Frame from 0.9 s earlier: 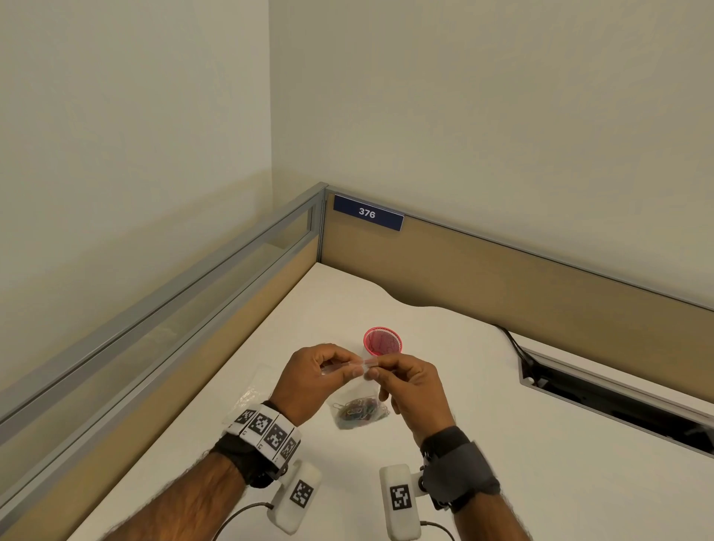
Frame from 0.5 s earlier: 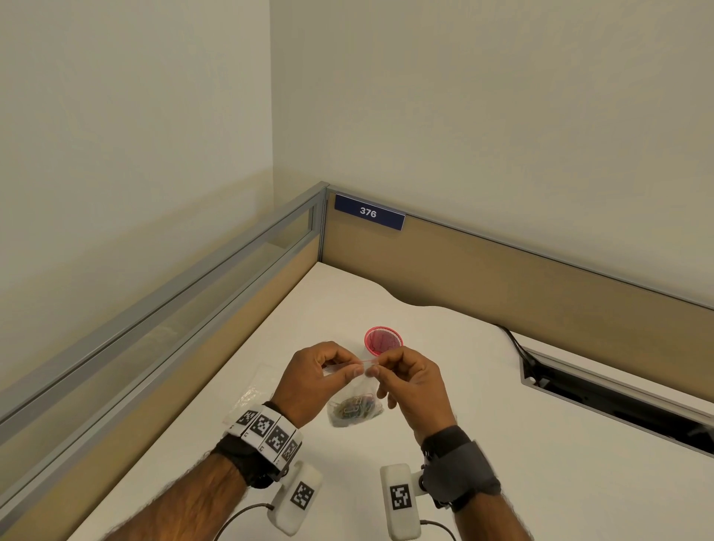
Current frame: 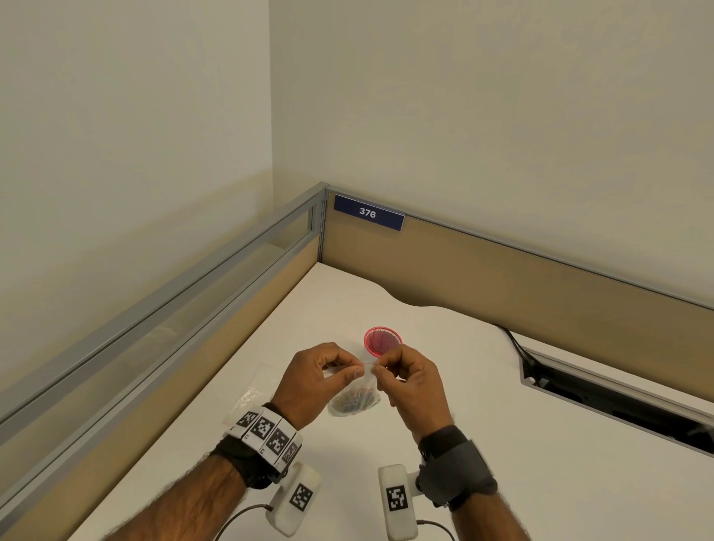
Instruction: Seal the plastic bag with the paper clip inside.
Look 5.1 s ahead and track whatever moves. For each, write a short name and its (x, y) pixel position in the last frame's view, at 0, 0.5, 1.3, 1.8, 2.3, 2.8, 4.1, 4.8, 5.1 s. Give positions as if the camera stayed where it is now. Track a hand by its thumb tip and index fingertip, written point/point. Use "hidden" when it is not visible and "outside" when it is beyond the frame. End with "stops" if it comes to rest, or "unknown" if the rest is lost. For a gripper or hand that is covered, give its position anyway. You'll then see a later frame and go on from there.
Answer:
left hand: (359, 368)/(358, 366) (366, 376)/(364, 373) (359, 377)/(354, 378) (347, 375)/(344, 376) (357, 379)/(355, 375) (351, 375)/(348, 374) (342, 373)/(337, 372) (325, 362)/(326, 364) (341, 363)/(341, 365)
right hand: (376, 368)/(377, 370) (373, 373)/(374, 376) (374, 376)/(376, 380) (366, 382)/(366, 382) (362, 377)/(368, 379) (366, 375)/(367, 371) (379, 375)/(385, 379) (386, 372)/(390, 376) (365, 377)/(368, 364)

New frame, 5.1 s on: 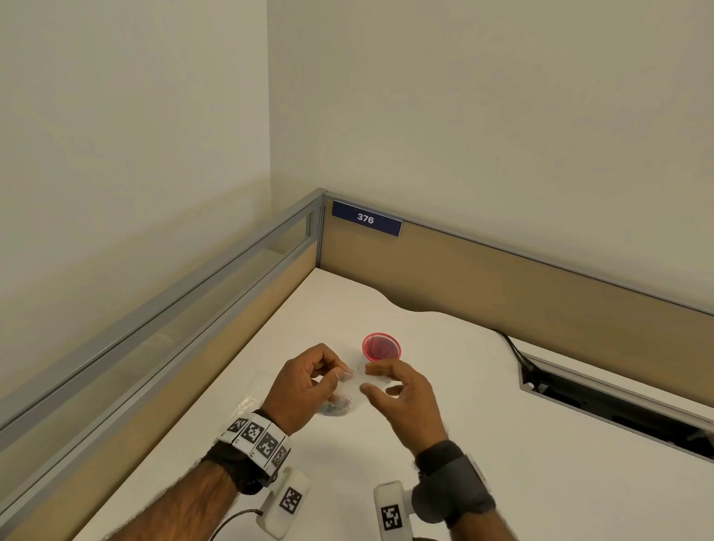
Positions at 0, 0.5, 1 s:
left hand: (338, 371)/(339, 373) (325, 365)/(327, 368) (320, 384)/(342, 419)
right hand: (363, 385)/(366, 372) (366, 387)/(364, 389) (366, 386)/(357, 383)

